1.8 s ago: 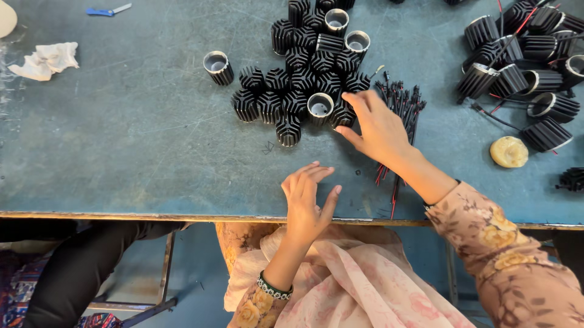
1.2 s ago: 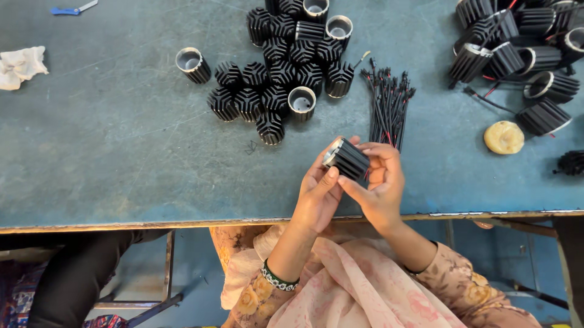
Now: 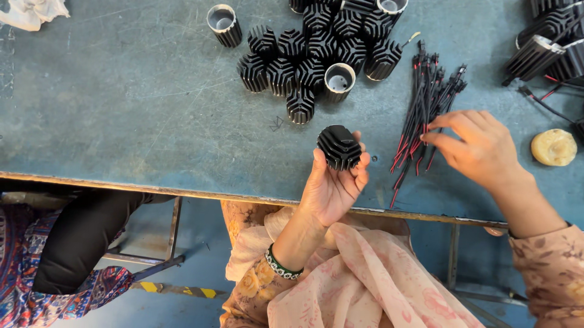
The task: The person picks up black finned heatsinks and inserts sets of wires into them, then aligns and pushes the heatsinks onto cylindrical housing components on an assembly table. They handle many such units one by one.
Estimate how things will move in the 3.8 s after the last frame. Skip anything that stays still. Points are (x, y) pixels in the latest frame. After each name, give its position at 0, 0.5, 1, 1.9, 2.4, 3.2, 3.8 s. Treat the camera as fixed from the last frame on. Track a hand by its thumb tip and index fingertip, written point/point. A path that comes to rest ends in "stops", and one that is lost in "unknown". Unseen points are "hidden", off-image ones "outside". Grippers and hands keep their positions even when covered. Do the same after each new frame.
black finned heatsink: (339, 148) (337, 148) (316, 139) (308, 137) (309, 121) (330, 145) (331, 148)
black wire with red tip: (425, 114) (465, 73) (399, 114) (388, 144) (398, 168) (413, 174) (414, 176)
left hand: (313, 151)/(355, 135) (337, 160)/(334, 124) (307, 151)/(315, 121) (290, 138)/(315, 125) (292, 130)/(323, 122) (317, 161)/(337, 136) (320, 163)/(338, 138)
right hand: (439, 141)/(427, 139) (485, 68)/(495, 62) (429, 96)/(430, 83) (429, 160)/(427, 155) (423, 181)/(444, 179) (442, 187)/(466, 186) (439, 187)/(461, 190)

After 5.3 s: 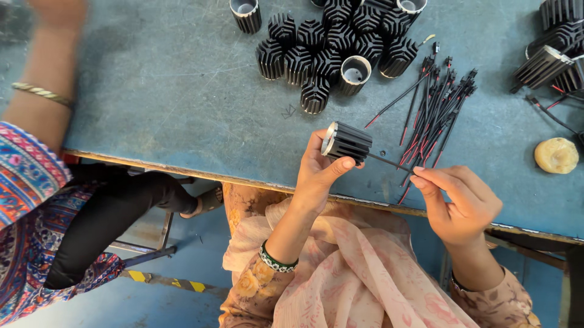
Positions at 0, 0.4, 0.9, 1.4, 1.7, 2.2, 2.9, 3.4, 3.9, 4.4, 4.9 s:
black finned heatsink: (347, 143) (342, 144) (342, 142) (337, 144) (336, 147) (345, 149) (334, 148) (337, 140) (336, 147) stops
black wire with red tip: (392, 163) (382, 165) (377, 161) (367, 164) (363, 165) (367, 168) (349, 171) (355, 165) (353, 170) stops
left hand: (351, 159)/(342, 136) (348, 160)/(337, 137) (349, 159)/(337, 136) (347, 160)/(337, 134) (345, 164)/(334, 138) (353, 167)/(344, 135) (341, 158)/(343, 138) (323, 146)/(354, 137) (316, 157)/(346, 132) (319, 158)/(345, 131) (323, 156)/(348, 133)
right hand: (417, 175)/(424, 171) (404, 175)/(411, 171) (395, 173)/(397, 166) (382, 172)/(385, 170) (378, 174)/(383, 174) (377, 174)/(372, 174) (357, 178)/(355, 184) (359, 177)/(359, 169) (359, 173)/(354, 181) stops

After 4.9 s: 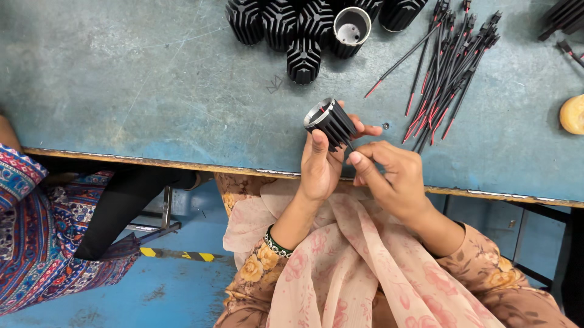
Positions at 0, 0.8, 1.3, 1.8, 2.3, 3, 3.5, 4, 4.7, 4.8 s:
black finned heatsink: (330, 124) (318, 130) (315, 145) (322, 130) (313, 135) (312, 137) (332, 151) (331, 152) (319, 140) (319, 136)
black wire with red tip: (350, 148) (348, 144) (346, 154) (341, 150) (337, 151) (346, 155) (352, 157) (352, 158) (347, 144) (340, 139)
left hand: (312, 136)/(341, 104) (323, 145)/(320, 100) (329, 146)/(325, 124) (304, 134)/(324, 110) (298, 129)/(323, 117) (306, 137)/(322, 118) (349, 169)/(345, 129) (362, 168)/(346, 135) (336, 149)/(317, 89) (339, 142)/(323, 95)
right hand: (356, 156)/(354, 161) (350, 150)/(357, 146) (354, 160)/(350, 168) (350, 154)/(347, 154) (340, 157)/(344, 158) (337, 156)/(342, 160) (362, 167)/(359, 167) (360, 163)/(361, 164) (348, 159)/(345, 157) (347, 157)/(343, 156)

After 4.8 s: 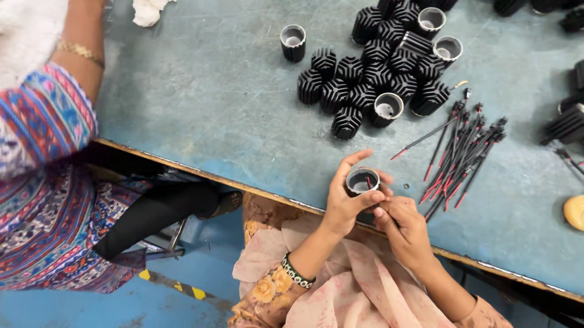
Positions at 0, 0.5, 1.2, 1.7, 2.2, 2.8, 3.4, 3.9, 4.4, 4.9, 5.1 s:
black finned heatsink: (363, 185) (356, 181) (354, 177) (326, 164) (344, 180) (361, 188) (330, 153) (304, 126) stops
black finned heatsink: (347, 123) (347, 123) (347, 123) (347, 123) (347, 123) (347, 123) (347, 123) (349, 129) (349, 168) (370, 179) (365, 186)
black wire with red tip: (374, 195) (365, 192) (372, 198) (386, 201) (403, 188) (388, 183) (423, 187) (413, 188) (414, 206) (441, 206) (462, 203)
left hand: (380, 193)/(370, 156) (376, 185)/(371, 168) (331, 159)/(356, 146) (293, 150)/(329, 140) (312, 163)/(361, 156) (331, 176)/(370, 179) (266, 159)/(257, 131) (361, 144)/(347, 109) (335, 154)/(361, 155) (357, 180)/(363, 150) (346, 183)/(361, 162)
right hand: (378, 212)/(374, 210) (373, 208)/(365, 211) (376, 201)/(366, 209) (390, 210)/(385, 214) (405, 198)/(400, 198) (356, 209)/(369, 174) (427, 200)/(410, 187) (417, 200)/(419, 188) (424, 220)/(427, 213) (449, 213)/(452, 208) (484, 206)/(487, 207)

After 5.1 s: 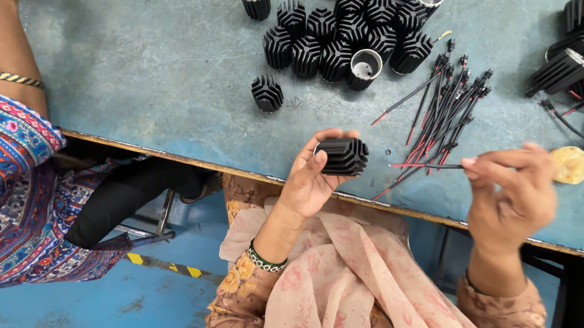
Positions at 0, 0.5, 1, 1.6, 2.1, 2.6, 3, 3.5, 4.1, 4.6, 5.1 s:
black finned heatsink: (342, 157) (340, 162) (344, 164) (350, 168) (353, 170) (355, 168) (354, 171) (351, 173) (410, 191) (547, 179) outside
black wire with red tip: (443, 166) (415, 178) (409, 177) (408, 180) (393, 182) (386, 178) (380, 182) (372, 186) (411, 185) (577, 174) outside
left hand: (320, 155)/(337, 131) (307, 158)/(341, 138) (318, 166)/(338, 145) (335, 179)/(338, 147) (348, 182)/(342, 144) (351, 174)/(346, 147) (353, 172)/(348, 149) (362, 175)/(351, 147) (415, 209)/(392, 145) (413, 201)/(384, 128) (348, 144)/(345, 134)
right hand: (466, 166)/(469, 168) (436, 180)/(444, 183) (432, 180)/(434, 186) (424, 180)/(430, 185) (403, 185)/(412, 178) (398, 182)/(406, 182) (388, 188)/(399, 189) (392, 198)/(389, 184) (409, 196)/(421, 186) outside outside

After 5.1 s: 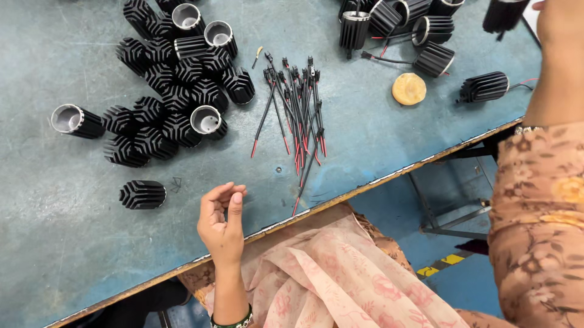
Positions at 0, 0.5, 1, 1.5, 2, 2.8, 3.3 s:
black finned heatsink: (505, 14) (464, 18) hidden hidden hidden hidden hidden
black finned heatsink: (209, 122) (209, 122) (209, 122) (216, 165) (218, 179) (227, 186) (233, 186)
black wire with red tip: (501, 34) (499, 1) hidden hidden hidden hidden hidden
black wire with red tip: hidden hidden hidden (290, 121) (271, 114) (271, 188) (265, 185)
left hand: (238, 195)/(231, 187) (233, 197)/(227, 189) (229, 162)/(187, 143) (226, 178)/(196, 162) (187, 190)/(213, 168) (209, 212)/(204, 166) (224, 211)/(204, 168)
right hand: outside (487, 8)/(493, 6) (295, 97)/(292, 91) (307, 116)/(289, 117) (276, 115)/(272, 113) (279, 188)/(273, 185) (273, 187)/(266, 183)

